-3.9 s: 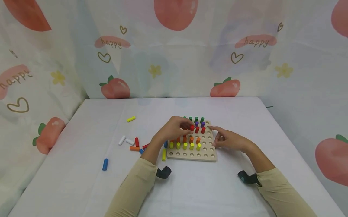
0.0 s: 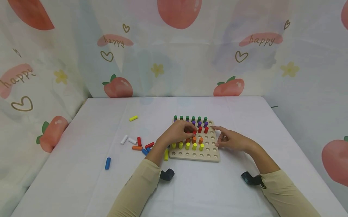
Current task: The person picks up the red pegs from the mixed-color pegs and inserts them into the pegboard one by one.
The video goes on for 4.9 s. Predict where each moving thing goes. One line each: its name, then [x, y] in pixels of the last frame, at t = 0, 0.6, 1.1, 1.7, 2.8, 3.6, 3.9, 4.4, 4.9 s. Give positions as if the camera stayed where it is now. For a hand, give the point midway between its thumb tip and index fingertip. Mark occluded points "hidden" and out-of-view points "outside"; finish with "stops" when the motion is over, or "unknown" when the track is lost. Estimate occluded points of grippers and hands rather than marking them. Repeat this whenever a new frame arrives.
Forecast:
left hand: [202, 134] [202, 134] [201, 134] [192, 131] [165, 134] [147, 137] [145, 137] [147, 140] [145, 136]

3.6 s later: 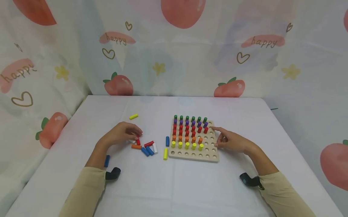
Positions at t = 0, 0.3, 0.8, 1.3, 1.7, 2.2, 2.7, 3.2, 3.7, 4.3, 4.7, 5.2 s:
red peg: [138, 142] [139, 140] [139, 140] [139, 136] [139, 135] [140, 135] [141, 133] [147, 129] [158, 127] [168, 127] [175, 126] [180, 124]
left hand: [147, 136] [145, 136] [147, 138] [145, 135] [147, 134] [149, 138] [150, 136] [156, 132] [166, 130] [176, 128] [184, 128] [187, 125]

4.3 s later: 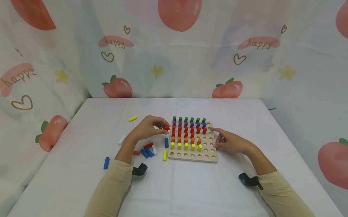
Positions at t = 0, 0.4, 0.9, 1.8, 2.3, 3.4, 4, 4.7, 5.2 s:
red peg: [166, 128] [173, 127] [178, 125] [189, 125] [196, 127] [200, 132] stops
left hand: [175, 129] [182, 129] [186, 126] [197, 128] [204, 129] [208, 134] stops

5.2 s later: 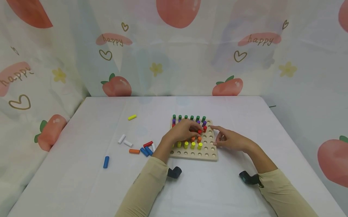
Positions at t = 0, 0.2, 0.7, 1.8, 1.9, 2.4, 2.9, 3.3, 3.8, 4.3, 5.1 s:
left hand: [207, 133] [207, 133] [207, 133] [207, 133] [207, 133] [203, 131] [200, 131] [191, 130] [181, 128] [171, 131] [160, 138]

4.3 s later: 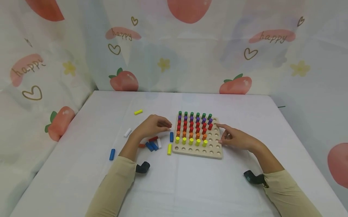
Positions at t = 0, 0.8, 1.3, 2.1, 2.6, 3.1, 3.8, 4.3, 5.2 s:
red peg: [153, 139] [153, 139] [154, 137] [153, 134] [152, 133] [152, 133] [153, 127] [161, 123] [180, 123]
left hand: [177, 128] [166, 134] [164, 134] [161, 134] [161, 134] [161, 133] [161, 128] [169, 124] [188, 124]

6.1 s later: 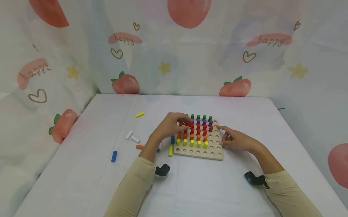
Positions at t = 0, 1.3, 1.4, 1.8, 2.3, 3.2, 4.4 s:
red peg: [191, 125] [209, 128] [210, 129] [211, 129] [215, 129] [213, 131] [213, 131]
left hand: [196, 125] [214, 129] [215, 129] [218, 129] [222, 130] [220, 131] [220, 131]

